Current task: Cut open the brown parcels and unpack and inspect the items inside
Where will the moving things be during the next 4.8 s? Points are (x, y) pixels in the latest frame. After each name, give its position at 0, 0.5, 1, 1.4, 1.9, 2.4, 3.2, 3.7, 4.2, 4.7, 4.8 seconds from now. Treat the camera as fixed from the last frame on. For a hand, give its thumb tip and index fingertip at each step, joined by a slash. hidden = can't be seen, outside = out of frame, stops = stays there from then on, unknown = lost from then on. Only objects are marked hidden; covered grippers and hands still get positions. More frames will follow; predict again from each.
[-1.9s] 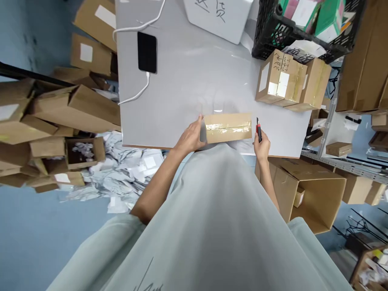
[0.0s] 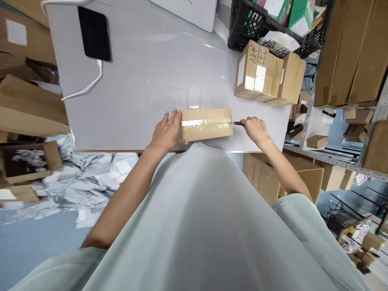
small brown cardboard parcel: (207, 124) (207, 124) (208, 125) (229, 118) (220, 119) (218, 119) (218, 120) (218, 122) (218, 119) (216, 117) (215, 117)
red and black utility knife: (239, 123) (248, 129) (251, 148) (252, 141) (216, 134) (205, 132) (202, 133) (215, 153) (245, 140) (241, 127) (240, 126)
left hand: (193, 144)/(181, 110) (198, 142)/(187, 110) (227, 138)/(238, 110) (219, 141)/(212, 102) (198, 110)/(199, 108) (199, 112)/(200, 109) (199, 110)/(200, 109) (199, 110)/(201, 108) (236, 137)/(240, 118) (236, 134)/(241, 117) (236, 133)/(240, 117)
right hand: (246, 124)/(243, 125) (249, 132)/(245, 129) (249, 150)/(247, 144) (248, 142)/(247, 135) (213, 137)/(214, 128) (205, 135)/(205, 127) (204, 140)/(207, 135) (214, 158)/(214, 149) (242, 141)/(244, 134) (237, 127)/(239, 121) (237, 126)/(239, 120)

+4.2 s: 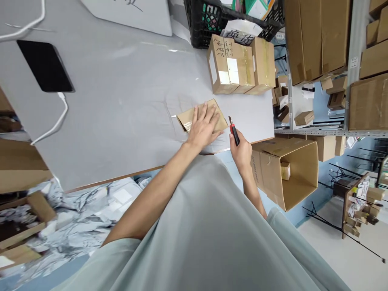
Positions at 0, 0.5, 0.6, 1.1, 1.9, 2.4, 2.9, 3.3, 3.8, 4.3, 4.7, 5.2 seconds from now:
small brown cardboard parcel: (202, 120) (199, 118) (199, 118) (198, 120) (203, 121) (206, 123) (204, 122) (204, 122) (204, 124) (201, 126) (182, 137) (182, 130)
red and black utility knife: (234, 133) (226, 121) (226, 120) (224, 120) (238, 131) (234, 129) (230, 133) stops
left hand: (225, 133)/(224, 112) (224, 129)/(224, 112) (224, 128)/(223, 112) (220, 128)/(221, 115) (222, 135)/(221, 117) (197, 146)/(195, 117) (206, 142)/(193, 118) (204, 142)/(193, 119) (206, 143)/(193, 120) (204, 144)/(186, 113) (176, 160)/(140, 129) (169, 147)/(153, 130)
right hand: (232, 134)/(232, 128) (223, 122)/(223, 117) (223, 121)/(224, 116) (222, 122)/(225, 118) (236, 132)/(236, 125) (233, 131)/(234, 130) (221, 113)/(220, 107) (217, 115)/(213, 112) (232, 115)/(226, 113) (224, 129)/(222, 117) (209, 130)/(205, 123) (206, 130)/(205, 124)

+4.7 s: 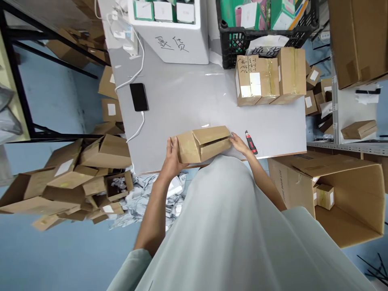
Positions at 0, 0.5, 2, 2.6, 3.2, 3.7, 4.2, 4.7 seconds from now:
small brown cardboard parcel: (205, 144) (209, 137) (209, 140) (208, 142) (209, 143) (209, 142) (209, 137) (210, 145)
left hand: (197, 163)/(175, 137) (196, 152)/(187, 136) (189, 160)/(182, 147) (204, 146)/(210, 138) (211, 146)/(214, 147) (208, 144)/(211, 145) (204, 138)/(208, 134) (196, 138)/(198, 135)
right hand: (229, 139)/(228, 132) (225, 139)/(226, 134) (233, 134)/(242, 129) (223, 144)/(221, 140) (222, 141)/(220, 140) (221, 140)/(220, 141) (218, 136)/(217, 136) (218, 133)/(232, 118)

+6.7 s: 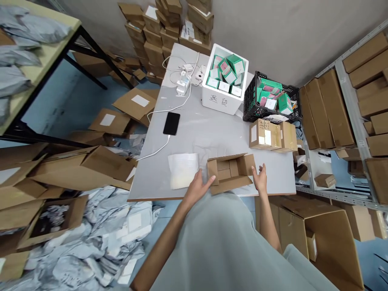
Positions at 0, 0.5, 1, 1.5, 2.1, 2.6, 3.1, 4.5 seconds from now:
small brown cardboard parcel: (231, 172) (227, 154) (225, 131) stops
white translucent wrapping sheet: (183, 171) (183, 171) (183, 171) (183, 171) (209, 170) (221, 168) (223, 168) (244, 170)
left hand: (212, 177)/(203, 168) (205, 160)/(204, 151) (189, 151)/(189, 146) (175, 174)/(172, 172) (211, 174)/(208, 172) (214, 176)/(211, 171) (212, 179)/(209, 173) (219, 174)/(219, 166)
right hand: (253, 165)/(261, 162) (248, 158)/(247, 165) (250, 149)/(240, 148) (198, 174)/(198, 173) (211, 175)/(211, 175) (224, 175)/(226, 172) (233, 172)/(231, 168) (251, 171)/(249, 169)

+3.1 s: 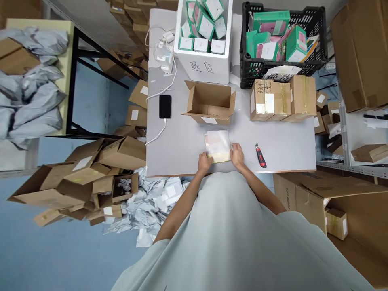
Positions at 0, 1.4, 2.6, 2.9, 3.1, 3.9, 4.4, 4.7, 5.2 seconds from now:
white translucent wrapping sheet: (218, 145) (236, 147) (226, 154) (228, 158) (236, 153) (236, 149) (217, 146) (205, 112) (211, 103)
flat yellow and purple cartoon box: hidden hidden (220, 152) (218, 151) (215, 153) (214, 159) stops
left hand: (211, 157)/(208, 152) (214, 152)/(214, 144) (218, 153)/(215, 148) (217, 153)/(216, 147) (208, 157)/(209, 152) (222, 144)/(221, 136) (218, 148)/(221, 144) (207, 115)/(206, 101) (215, 122)/(214, 115)
right hand: (231, 149)/(230, 145) (248, 147)/(248, 145) (229, 153)/(227, 153) (228, 152)/(229, 152) (239, 149)/(240, 150) (243, 143)/(246, 141) (218, 156)/(222, 140) (218, 117)/(208, 109) (218, 116)/(215, 111)

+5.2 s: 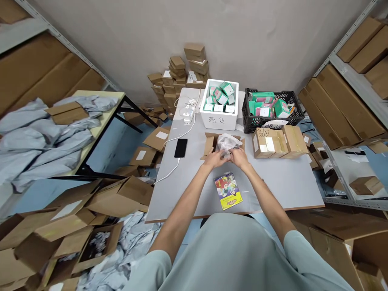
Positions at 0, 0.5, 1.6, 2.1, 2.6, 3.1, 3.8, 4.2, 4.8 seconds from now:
small brown cardboard parcel: (223, 147) (222, 156) (171, 201) stops
white translucent wrapping sheet: (227, 145) (222, 153) (173, 198) stops
flat yellow and purple cartoon box: (228, 191) (228, 191) (228, 192) (229, 190) (235, 194) (235, 192) (240, 192) (243, 193) (248, 197)
left hand: (229, 160)/(227, 154) (225, 170)/(226, 164) (217, 196)/(213, 185) (228, 198)/(220, 192) (224, 189)/(226, 187) (220, 189)/(219, 187) (226, 193)/(223, 182) (229, 197)/(225, 183) (244, 211)/(237, 188)
right hand: (231, 155)/(228, 151) (224, 161)/(225, 162) (235, 188)/(234, 182) (237, 198)/(235, 193) (238, 182)/(237, 173) (243, 192)/(240, 188) (250, 193)/(246, 189) (252, 192)/(247, 188) (248, 191)/(242, 188)

